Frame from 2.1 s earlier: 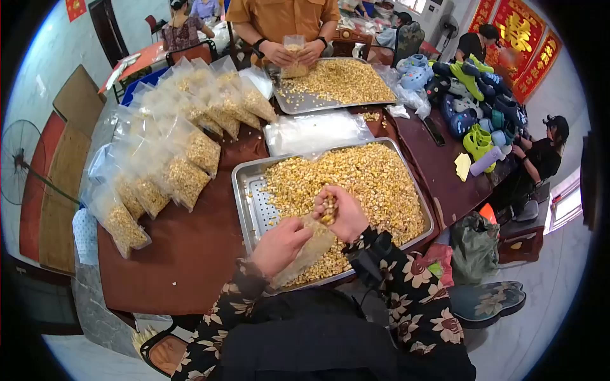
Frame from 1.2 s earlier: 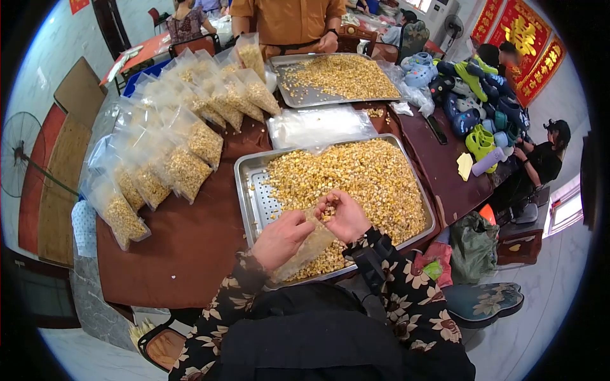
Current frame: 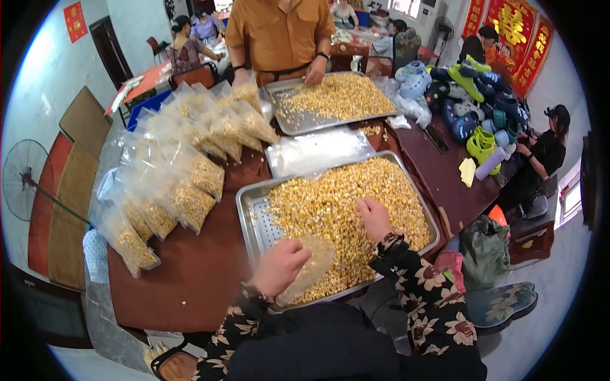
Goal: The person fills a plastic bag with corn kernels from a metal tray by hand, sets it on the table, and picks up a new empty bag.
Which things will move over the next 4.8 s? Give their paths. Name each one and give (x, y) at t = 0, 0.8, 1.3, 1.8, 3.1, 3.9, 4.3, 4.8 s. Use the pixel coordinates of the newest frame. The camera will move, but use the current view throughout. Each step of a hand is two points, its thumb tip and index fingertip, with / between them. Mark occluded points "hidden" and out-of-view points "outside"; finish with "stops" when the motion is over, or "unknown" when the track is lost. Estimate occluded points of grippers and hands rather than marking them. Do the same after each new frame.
clear plastic bag: (310, 267) (305, 279) (289, 271) (294, 268) (311, 266) stops
left hand: (304, 261)/(307, 255) (302, 266)/(304, 262) (280, 268)/(282, 264) (283, 262)/(288, 258) (306, 260)/(307, 256) stops
right hand: (355, 203)/(361, 208) (309, 233)/(304, 242) (348, 228)/(347, 226) (373, 245)/(391, 222) (376, 223)/(381, 205) (351, 218)/(350, 214) (325, 242)/(317, 237) (359, 227)/(364, 204)

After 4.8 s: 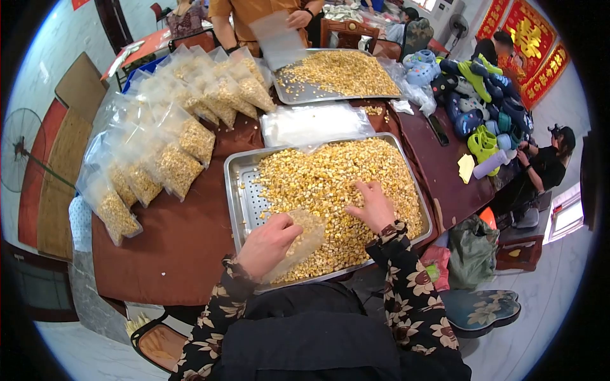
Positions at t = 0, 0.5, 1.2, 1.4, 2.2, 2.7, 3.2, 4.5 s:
right hand: (352, 208)/(360, 184) (340, 196)/(340, 195) (362, 224)/(370, 198) (360, 239)/(371, 206) (328, 213)/(328, 204) (353, 205)/(353, 201) (391, 233)/(408, 219) (344, 204)/(345, 193)

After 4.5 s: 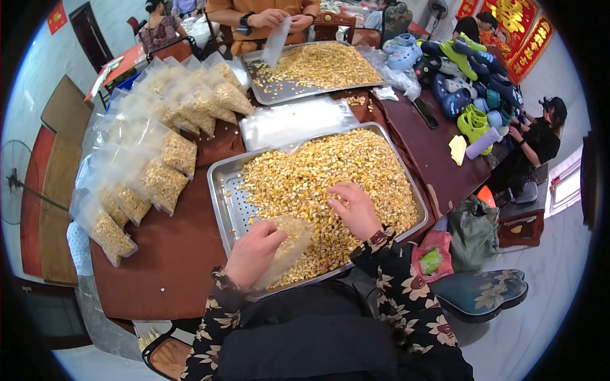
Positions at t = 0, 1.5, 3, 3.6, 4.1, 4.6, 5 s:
right hand: (329, 203)/(329, 192) (343, 218)/(344, 201) (298, 232)/(293, 220) (335, 217)/(343, 192) (318, 209)/(318, 202) (285, 191)/(283, 177) (279, 188)/(273, 172)

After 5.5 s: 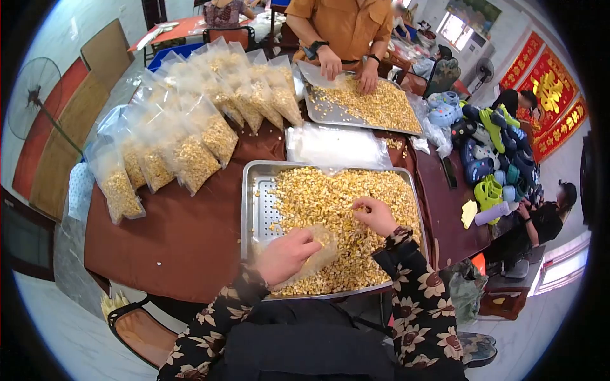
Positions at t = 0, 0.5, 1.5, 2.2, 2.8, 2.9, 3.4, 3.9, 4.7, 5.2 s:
right hand: (357, 213)/(355, 205) (325, 240)/(317, 234) (356, 220)/(355, 219) (356, 241)/(358, 210) (367, 231)/(365, 223) (366, 230)/(365, 223) (330, 243)/(325, 236) (356, 242)/(348, 224) (331, 243)/(326, 235) (362, 264)/(366, 226)

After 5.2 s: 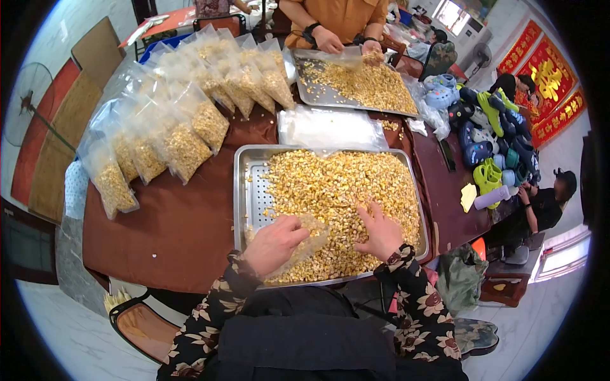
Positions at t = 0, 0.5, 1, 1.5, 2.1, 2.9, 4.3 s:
right hand: (359, 249)/(362, 208) (361, 217)/(360, 213) (319, 222)/(315, 218) (334, 224)/(325, 203) (343, 218)/(339, 212) (358, 198)/(364, 177) (355, 230)/(365, 194)

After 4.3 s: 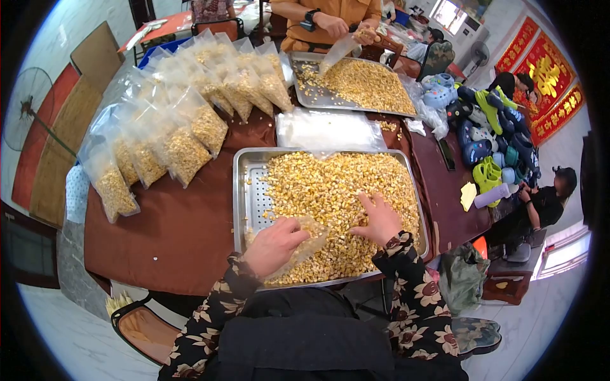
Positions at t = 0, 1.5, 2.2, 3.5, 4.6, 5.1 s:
clear plastic bag: (305, 244) (305, 245) (303, 247) (305, 231) (335, 207) (340, 187)
left hand: (299, 241)/(303, 238) (296, 244)/(303, 238) (294, 245)/(301, 239) (303, 227)/(300, 222) (346, 223)/(334, 226) (342, 222)/(342, 217)
right hand: (354, 231)/(363, 195) (350, 218)/(345, 211) (325, 225)/(323, 215) (317, 226)/(312, 218) (373, 199)/(370, 197) (371, 209)/(369, 196)

